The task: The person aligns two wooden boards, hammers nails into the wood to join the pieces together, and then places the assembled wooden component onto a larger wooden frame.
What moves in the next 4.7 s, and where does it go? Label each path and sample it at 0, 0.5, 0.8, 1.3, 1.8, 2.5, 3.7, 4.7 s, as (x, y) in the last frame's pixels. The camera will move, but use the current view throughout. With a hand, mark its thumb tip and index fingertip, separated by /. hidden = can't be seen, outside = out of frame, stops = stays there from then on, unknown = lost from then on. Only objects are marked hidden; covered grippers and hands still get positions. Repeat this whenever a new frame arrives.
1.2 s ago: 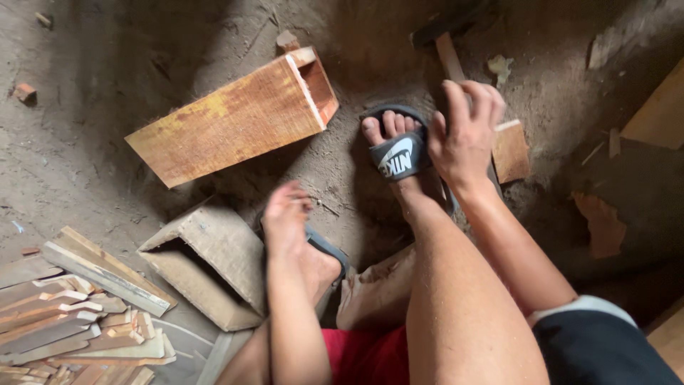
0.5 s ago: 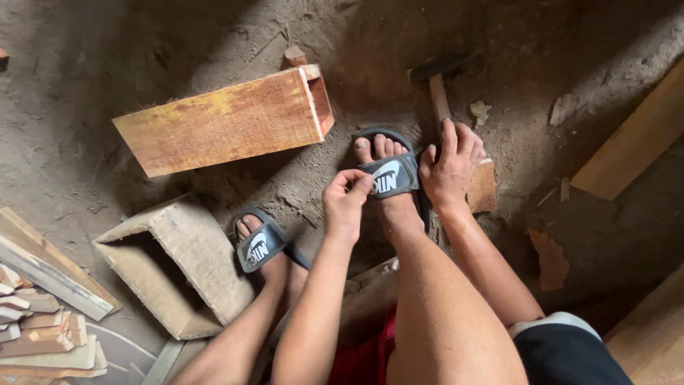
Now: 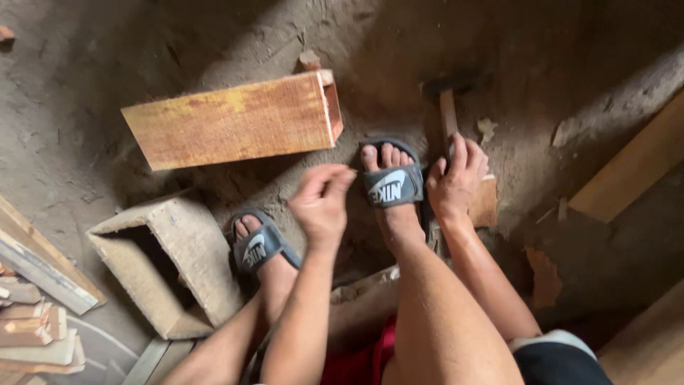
hammer with wooden handle: (450, 123) (459, 149) (444, 163) (418, 170) (409, 163) (423, 153) (404, 141) (366, 141)
small metal nail: (354, 172) (316, 141) (330, 135) (338, 134) (344, 132) hidden hidden hidden
left hand: (347, 169)/(338, 168) (313, 138)/(307, 133) (316, 137)/(319, 133) (326, 129)/(335, 131) (328, 129)/(341, 131) (327, 143)/(302, 89) (327, 135)/(298, 71) (327, 137)/(297, 74)
right hand: (442, 160)/(459, 132) (453, 167)/(453, 141) (449, 219)/(449, 190) (428, 213)/(428, 195) (429, 213)/(432, 194) (432, 208)/(440, 205) (423, 189)/(429, 194) (386, 190)/(397, 188)

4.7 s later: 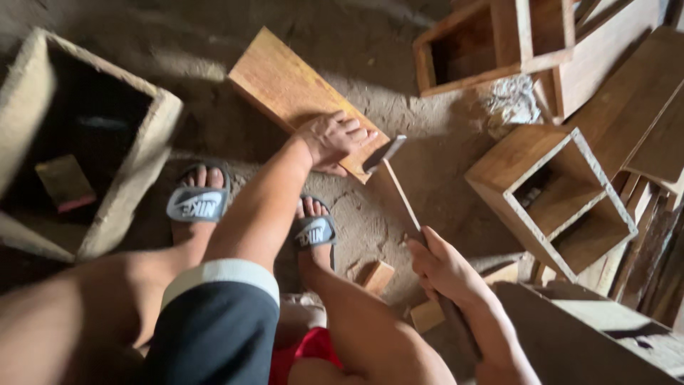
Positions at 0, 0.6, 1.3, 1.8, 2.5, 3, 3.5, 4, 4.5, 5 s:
hammer with wooden handle: (406, 205) (460, 210) (491, 279) (389, 221) (365, 225) (331, 247) (337, 240) (354, 238) (420, 226) (312, 123)
left hand: (344, 176)/(375, 130) (344, 177)/(376, 131) (343, 179)/(374, 135) (343, 176)/(374, 130) (338, 178)/(368, 131) (347, 180)/(370, 175) (343, 152)/(344, 151) (226, 90)/(214, 61) (233, 83)/(222, 70) (244, 162)/(256, 158)
right hand: (414, 242)/(411, 245) (433, 250)/(424, 254) (396, 268)/(397, 269) (385, 263)/(389, 267) (359, 259)/(364, 264) (323, 275)/(326, 282) (325, 267)/(328, 272) (337, 261)/(345, 262) (418, 256)/(424, 246) (316, 167)/(321, 176)

